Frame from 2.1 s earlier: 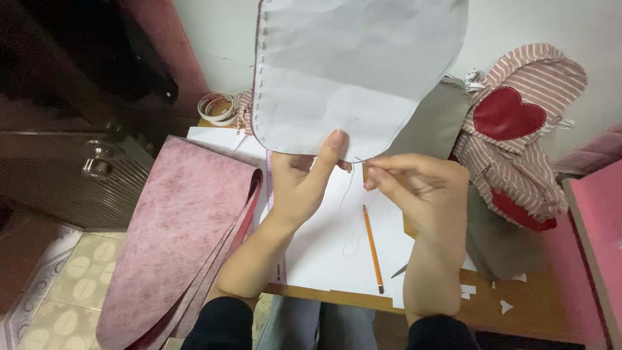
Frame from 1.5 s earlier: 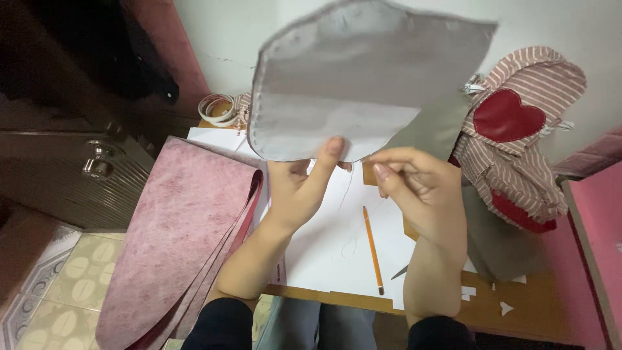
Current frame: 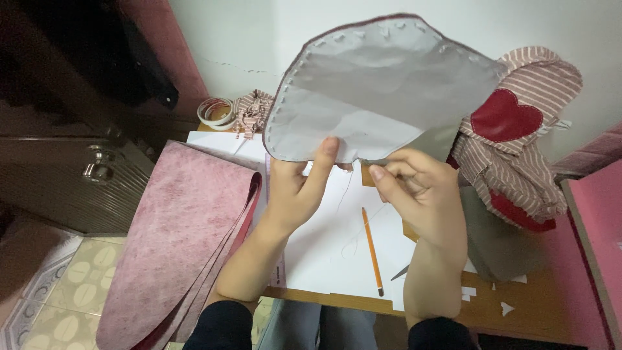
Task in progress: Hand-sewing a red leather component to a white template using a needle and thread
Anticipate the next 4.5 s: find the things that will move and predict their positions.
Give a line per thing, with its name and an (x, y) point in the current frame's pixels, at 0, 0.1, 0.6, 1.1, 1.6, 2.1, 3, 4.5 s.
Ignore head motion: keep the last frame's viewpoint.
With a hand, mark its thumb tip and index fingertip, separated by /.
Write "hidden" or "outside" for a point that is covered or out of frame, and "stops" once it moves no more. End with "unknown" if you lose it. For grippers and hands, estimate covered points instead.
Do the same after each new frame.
red leather panel with white paper template: (374, 90) (375, 97) (380, 146) (382, 173) (384, 189) (341, 79) (373, 90) (381, 241)
sewing needle with white thread: (367, 162) (368, 162) (366, 160) (367, 161) (367, 161) (367, 162) (384, 156) hidden
left hand: (337, 138)/(348, 158) (339, 139)/(348, 158) (349, 144)/(354, 146) (356, 142)/(360, 146) (352, 148)/(369, 149) (335, 136)/(349, 153) (378, 152)/(377, 137) (370, 157)/(375, 145)
right hand: (376, 173)/(374, 162) (374, 170)/(375, 172) (378, 167)/(383, 195) (376, 165)/(375, 130) (371, 173)/(393, 136) (373, 166)/(374, 175) (392, 159)/(392, 156) (414, 169)/(426, 168)

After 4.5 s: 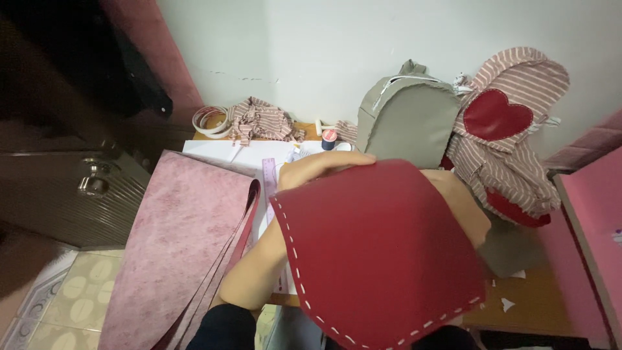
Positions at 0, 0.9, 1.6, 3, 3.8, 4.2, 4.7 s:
red leather panel with white paper template: (377, 251) (366, 98) (349, 91) (357, 103) (371, 118) (380, 120) (315, 100)
sewing needle with white thread: hidden (367, 183) (368, 181) (358, 199) (360, 209) (360, 211) (356, 186)
left hand: (363, 167)/(368, 155) (360, 166)/(369, 191) (350, 160)/(362, 192) (343, 168)/(347, 204) (345, 168)/(341, 196) (349, 166)/(339, 209) (311, 145)/(302, 183)
right hand: (407, 177)/(419, 176) (377, 182)/(375, 181) (375, 186)/(377, 178) (364, 198)/(365, 190) (369, 198)/(370, 196) (372, 202)/(372, 195) (369, 188)/(368, 188)

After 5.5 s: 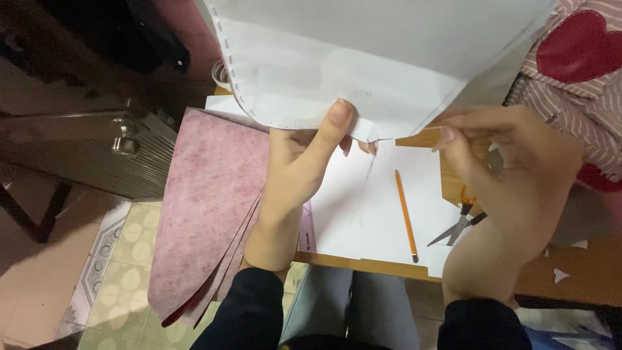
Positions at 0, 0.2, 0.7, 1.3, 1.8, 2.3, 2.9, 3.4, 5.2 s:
red leather panel with white paper template: (364, 49) (378, 51) (430, 57) (220, 156) (321, 54) outside outside (458, 166) (614, 14)
sewing needle with white thread: (435, 127) (445, 124) (449, 146) hidden hidden (428, 220) (364, 272) hidden (282, 250)
left hand: (347, 104)/(350, 135) (354, 107)/(356, 144) (378, 116)/(373, 146) (304, 187)/(304, 170) (305, 126)/(308, 125) (426, 246)/(398, 255) (363, 338)/(320, 320) (415, 165)/(432, 133) (230, 281)/(267, 265)
right hand: (447, 126)/(454, 126) (454, 126)/(468, 112) (459, 160)/(431, 166) (356, 116)/(351, 95) (446, 108)/(440, 77) outside/(606, 117) outside/(609, 104) (555, 115)/(531, 126) (615, 72)/(578, 96)

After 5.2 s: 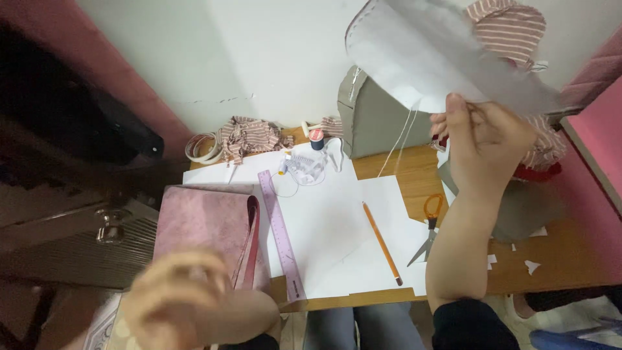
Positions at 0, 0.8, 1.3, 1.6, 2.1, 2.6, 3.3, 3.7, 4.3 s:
red leather panel with white paper template: (437, 60) (322, 134) (277, 106) (269, 107) (257, 108) (252, 119) (247, 126) (234, 131) (217, 143)
sewing needle with white thread: (228, 287) (305, 214) (341, 180) (347, 165) (349, 156) (351, 151) (368, 136) (376, 129) (401, 110)
left hand: (178, 320)/(220, 304) (313, 170)/(323, 182) (285, 160)/(298, 179) (278, 160)/(295, 181) (268, 158)/(277, 197) (263, 167)/(275, 205) (258, 172)/(267, 210) (249, 175)/(255, 217) (237, 184)/(248, 224)
right hand: (453, 96)/(442, 116) (357, 171)/(360, 185) (354, 179)/(344, 179) (357, 169)/(350, 169) (360, 160)/(356, 160) (361, 153)/(356, 151) (377, 138)/(372, 135) (385, 129)/(379, 127) (411, 109)/(407, 107)

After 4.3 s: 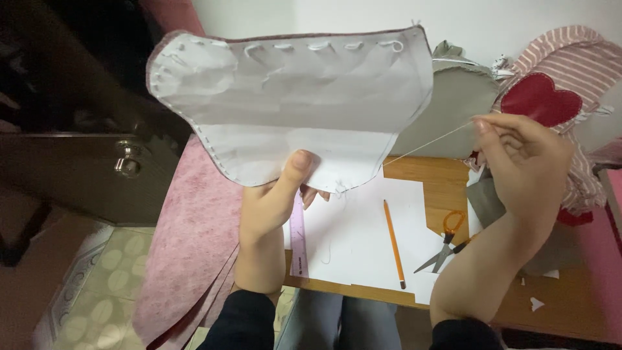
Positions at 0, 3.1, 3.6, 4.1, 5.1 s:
red leather panel with white paper template: (294, 105) (88, 80) (97, 141) (320, 74) (348, 74)
sewing needle with white thread: (472, 121) hidden outside (568, 241) (411, 191)
left hand: (305, 153)/(300, 196) (123, 94)/(129, 80) (93, 144)/(111, 144) (313, 118)/(305, 107) (351, 129)/(347, 112)

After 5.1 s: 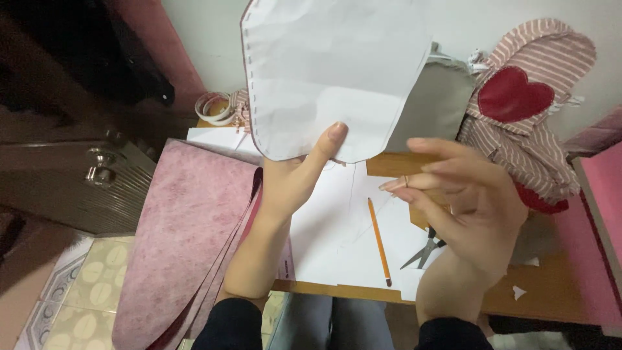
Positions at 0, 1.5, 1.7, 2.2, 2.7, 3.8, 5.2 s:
red leather panel with white paper template: (332, 70) (311, 63) (315, 68) (373, 95) (408, 84) (370, 156) (375, 166)
sewing needle with white thread: (400, 185) (430, 186) (435, 185) (390, 173) (413, 166) (411, 161) (402, 166)
left hand: (338, 125)/(333, 108) (325, 127)/(320, 106) (328, 128)/(325, 108) (365, 161)/(358, 138) (366, 190)/(375, 183) (348, 155)/(354, 143) (363, 166)/(370, 151)
right hand: (400, 188)/(426, 168) (436, 182)/(428, 192) (443, 177)/(428, 181) (401, 171)/(392, 175) (426, 165)/(420, 166) (422, 177)/(412, 166) (398, 171)/(409, 175)

